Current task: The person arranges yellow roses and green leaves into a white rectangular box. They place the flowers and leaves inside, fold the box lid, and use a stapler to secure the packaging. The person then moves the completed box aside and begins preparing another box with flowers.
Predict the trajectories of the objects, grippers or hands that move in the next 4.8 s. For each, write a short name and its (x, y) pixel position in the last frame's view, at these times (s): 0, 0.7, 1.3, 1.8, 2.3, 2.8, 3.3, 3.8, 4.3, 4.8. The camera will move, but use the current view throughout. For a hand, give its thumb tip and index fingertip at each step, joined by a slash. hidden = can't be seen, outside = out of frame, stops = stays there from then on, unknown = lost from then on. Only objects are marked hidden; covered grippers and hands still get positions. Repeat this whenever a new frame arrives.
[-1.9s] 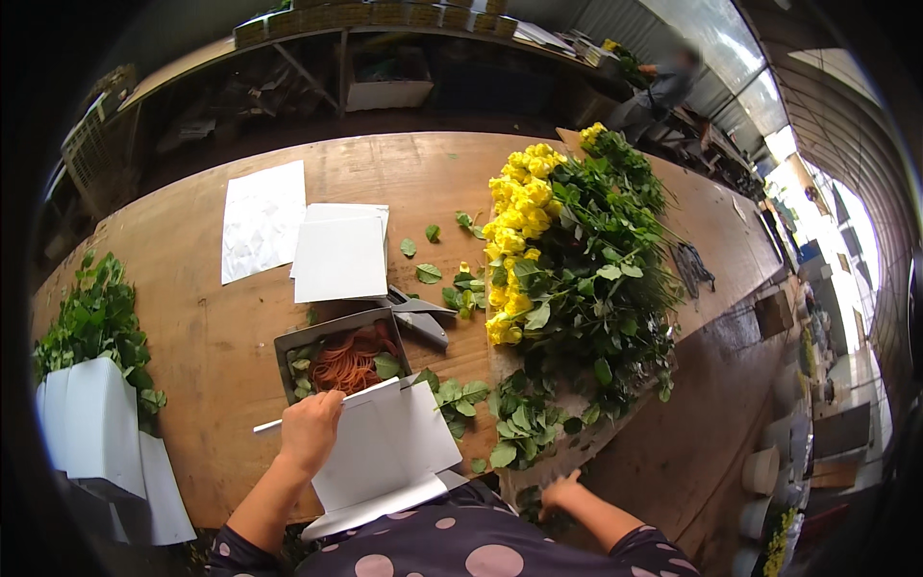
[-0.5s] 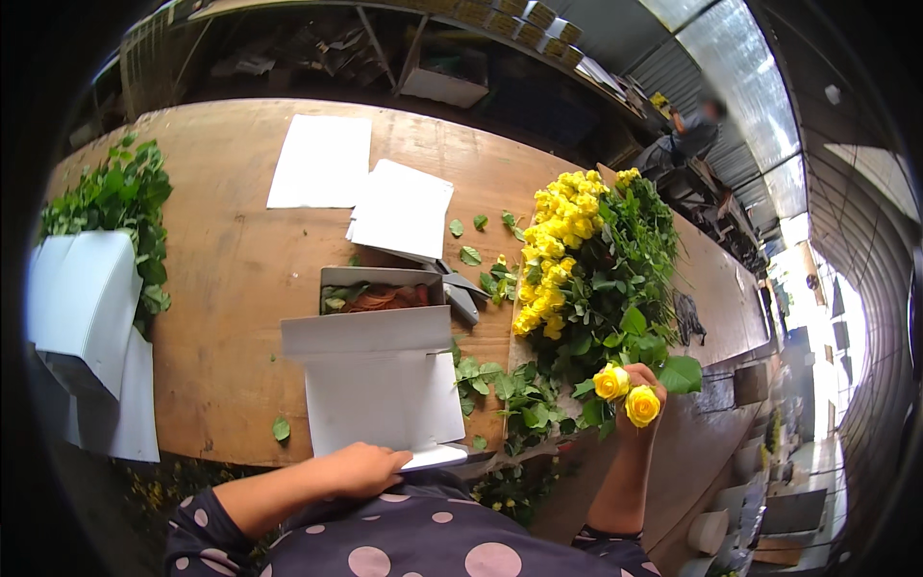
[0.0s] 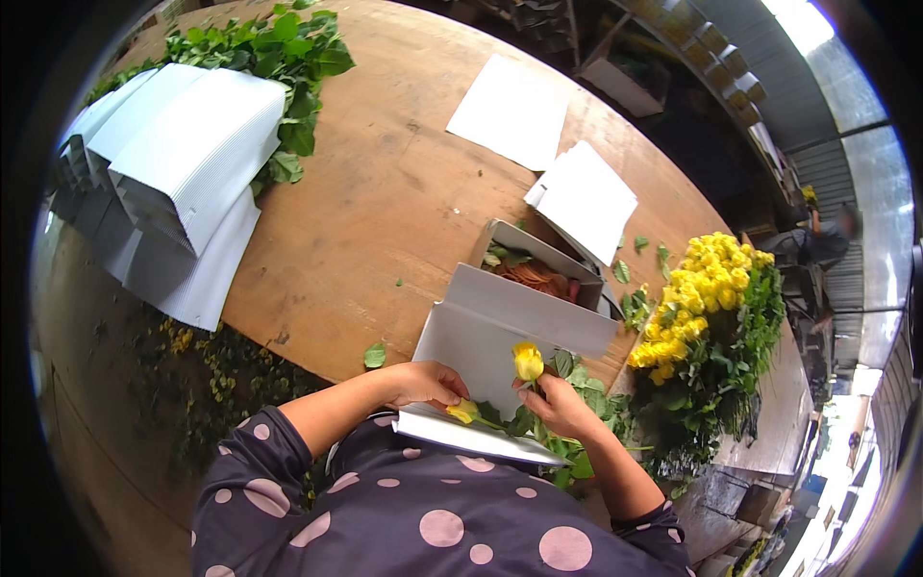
pair of yellow roses: (512, 392) (475, 404) (471, 398) (455, 404) stops
small bunch of yellow roses: hidden hidden hidden (665, 374) (696, 382) (700, 385) (753, 425) (624, 412) (650, 407) (705, 438)
single yellow rose: hidden hidden hidden hidden hidden hidden (699, 384) (620, 410) (606, 436) (606, 436)
left hand: (461, 402)/(465, 399) (426, 387)/(430, 381) (448, 414)/(455, 388) (439, 416)/(444, 390) stops
right hand: (516, 400)/(521, 389) (478, 422)/(487, 402) (451, 418)/(467, 402) (668, 369)/(669, 366) (707, 387)/(709, 374) (694, 385)/(704, 378) (753, 426)/(759, 419) (646, 417)/(640, 412) (657, 422)/(660, 413) (693, 439)/(699, 431)

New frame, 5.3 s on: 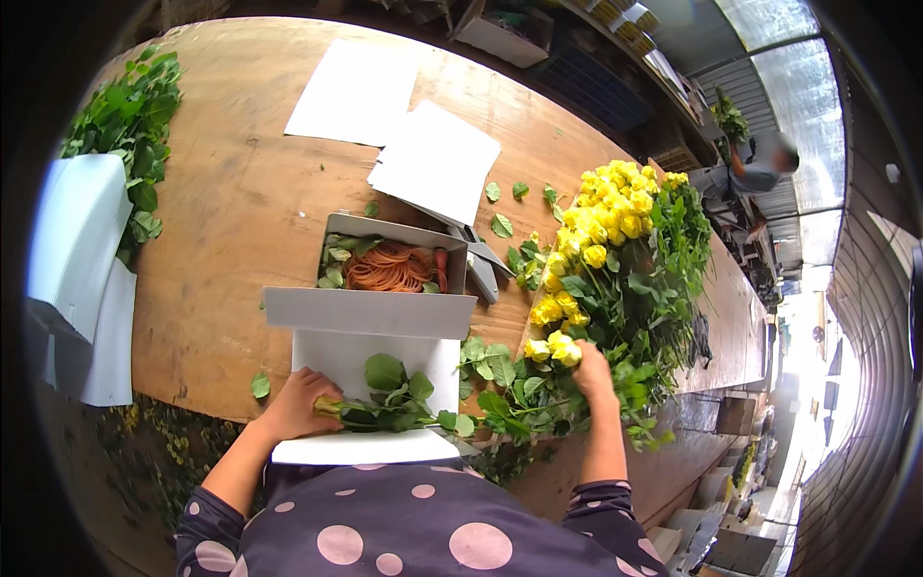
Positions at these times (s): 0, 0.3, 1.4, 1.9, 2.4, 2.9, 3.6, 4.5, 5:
small bunch of yellow roses: (560, 349) (563, 345) (354, 367) (354, 353) (344, 347) (342, 356) (336, 367) (323, 369) (323, 369)
single yellow rose: (538, 351) (548, 341) (338, 376) (333, 380) (331, 378) (331, 378) hidden hidden hidden
left hand: (336, 428)/(335, 400) (337, 424)/(336, 399) (340, 403)/(314, 337) (341, 405)/(348, 377) (342, 404)/(350, 380) (295, 357)/(299, 348) (339, 364)/(341, 352) (340, 385)/(340, 355) (345, 379)/(347, 351)
right hand: (576, 362)/(576, 342) (579, 352)/(585, 344) (362, 386)/(367, 365) (388, 353)/(379, 327) (365, 357)/(364, 328) (361, 363)/(358, 333) (365, 389)/(368, 379) (381, 320)/(370, 315) (374, 131)/(372, 130)

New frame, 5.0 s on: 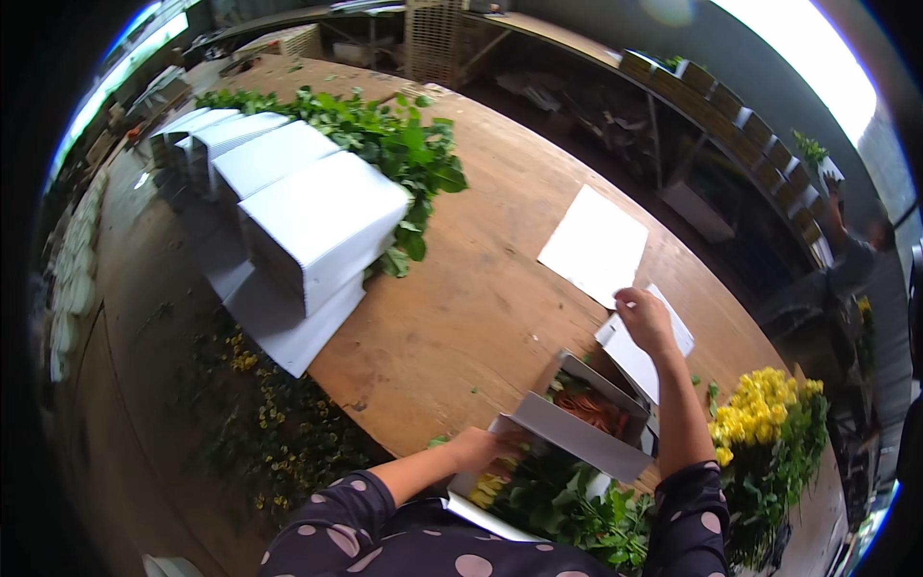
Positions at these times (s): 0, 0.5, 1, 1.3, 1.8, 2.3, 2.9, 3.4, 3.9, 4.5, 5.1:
stack of long white cardboard sheets: hidden hidden (479, 477) (479, 477) (524, 466) (529, 463) (532, 466) (526, 492) (470, 517) (286, 562) (217, 562)
left hand: (506, 476)/(519, 456) (520, 478)/(534, 456) (391, 467)/(390, 462) (438, 514)/(439, 514) (505, 500)/(499, 491) (495, 480)/(485, 470) (517, 484)/(503, 475) (488, 530)/(478, 515) outside/(385, 562) outside unknown
right hand: (620, 305)/(617, 302) (631, 505)/(629, 497) outside (496, 516)/(495, 515) (550, 492)/(540, 494) (561, 502)/(550, 498) (564, 492)/(556, 489) (577, 477)/(571, 477) (574, 476)/(567, 478) (411, 557)/(410, 573) (326, 507)/(290, 490)

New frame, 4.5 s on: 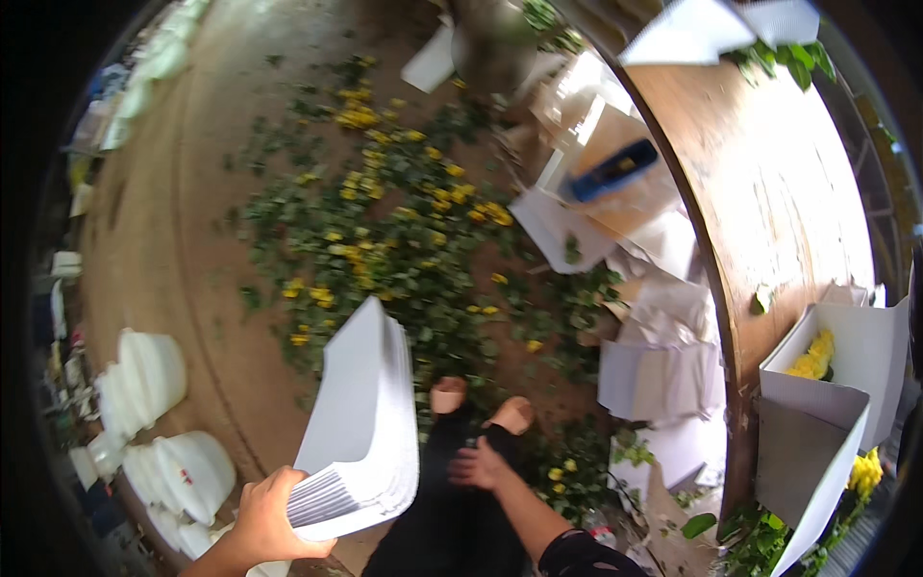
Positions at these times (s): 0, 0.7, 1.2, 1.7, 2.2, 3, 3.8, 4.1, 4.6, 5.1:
white folded cardboard box wrapper: (829, 404) (829, 404) (829, 404) (829, 404) (829, 404) (829, 404) (837, 429) (844, 454) (895, 428) (895, 428)
pair of yellow roses: (800, 374) (800, 374) (800, 374) (800, 374) (800, 374) (800, 374) (800, 374) (800, 374) (800, 374) (767, 441)
stack of long white cardboard sheets: (361, 433) hidden hidden (858, 190) (809, 211) (836, 189) (809, 211) (799, 211) stops
right hand: (478, 435)/(458, 452) (671, 314)/(513, 233) unknown

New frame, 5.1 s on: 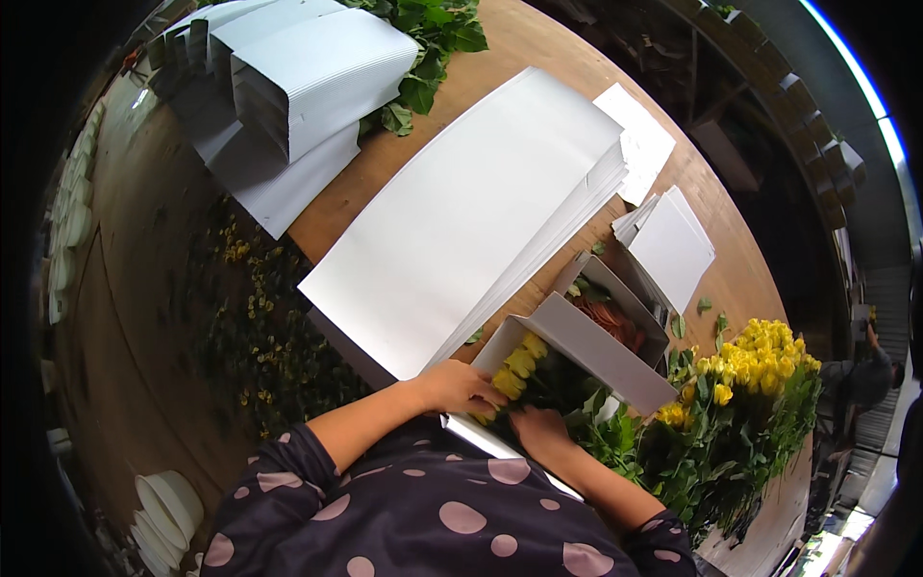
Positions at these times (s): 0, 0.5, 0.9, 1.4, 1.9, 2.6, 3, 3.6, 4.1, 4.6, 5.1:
long white cardboard sheet: hidden hidden hidden hidden hidden (449, 210) (450, 215) (439, 230) (751, 312) (604, 338) (594, 326)
left hand: (487, 406)/(497, 399) (478, 408)/(498, 413) (479, 403)/(502, 412) (495, 396)/(516, 394) (505, 389)/(530, 378) (506, 388)/(520, 377) (513, 393)/(527, 372) (501, 383)/(514, 365) (500, 382)/(502, 368) (496, 373)/(507, 352) (483, 386)/(485, 372)
right hand: (512, 423)/(516, 424) (514, 400)/(522, 399) (520, 402)/(525, 397) (532, 385)/(532, 370) (545, 364)/(544, 345) (452, 315)/(465, 324) (476, 300)/(482, 311) (452, 312)/(441, 320) (625, 436)/(637, 410) (558, 446)/(562, 443) (553, 441)/(571, 445)

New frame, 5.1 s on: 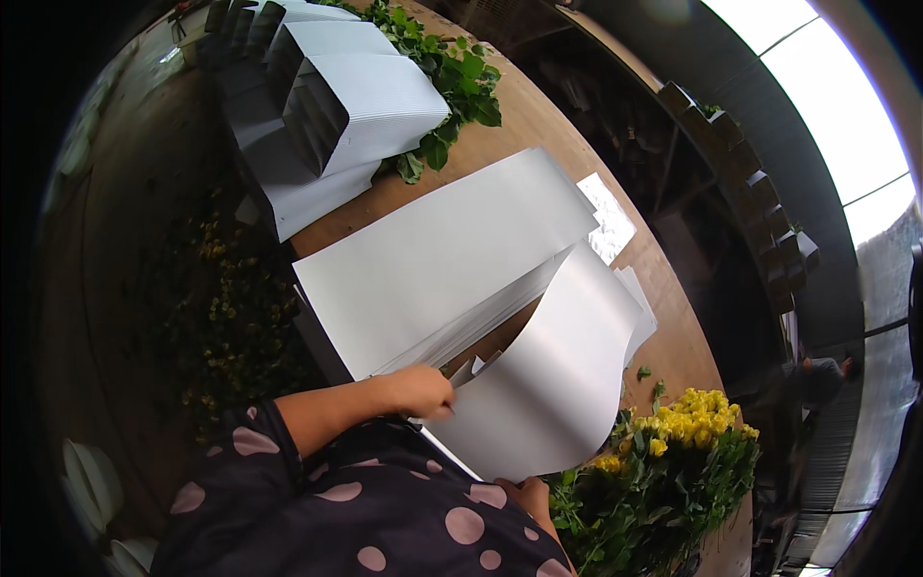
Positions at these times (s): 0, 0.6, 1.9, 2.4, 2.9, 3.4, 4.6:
pair of yellow roses: hidden hidden (691, 442) (650, 449) (688, 527) (499, 446) (461, 435)
left hand: (445, 413)/(447, 403) (457, 455)/(485, 450) unknown
right hand: (497, 479)/(513, 486) (497, 479)/(516, 483) (667, 461)/(668, 464) (647, 469)/(655, 467) (670, 532)/(679, 521) (519, 483)/(525, 456) (461, 460)/(480, 446)

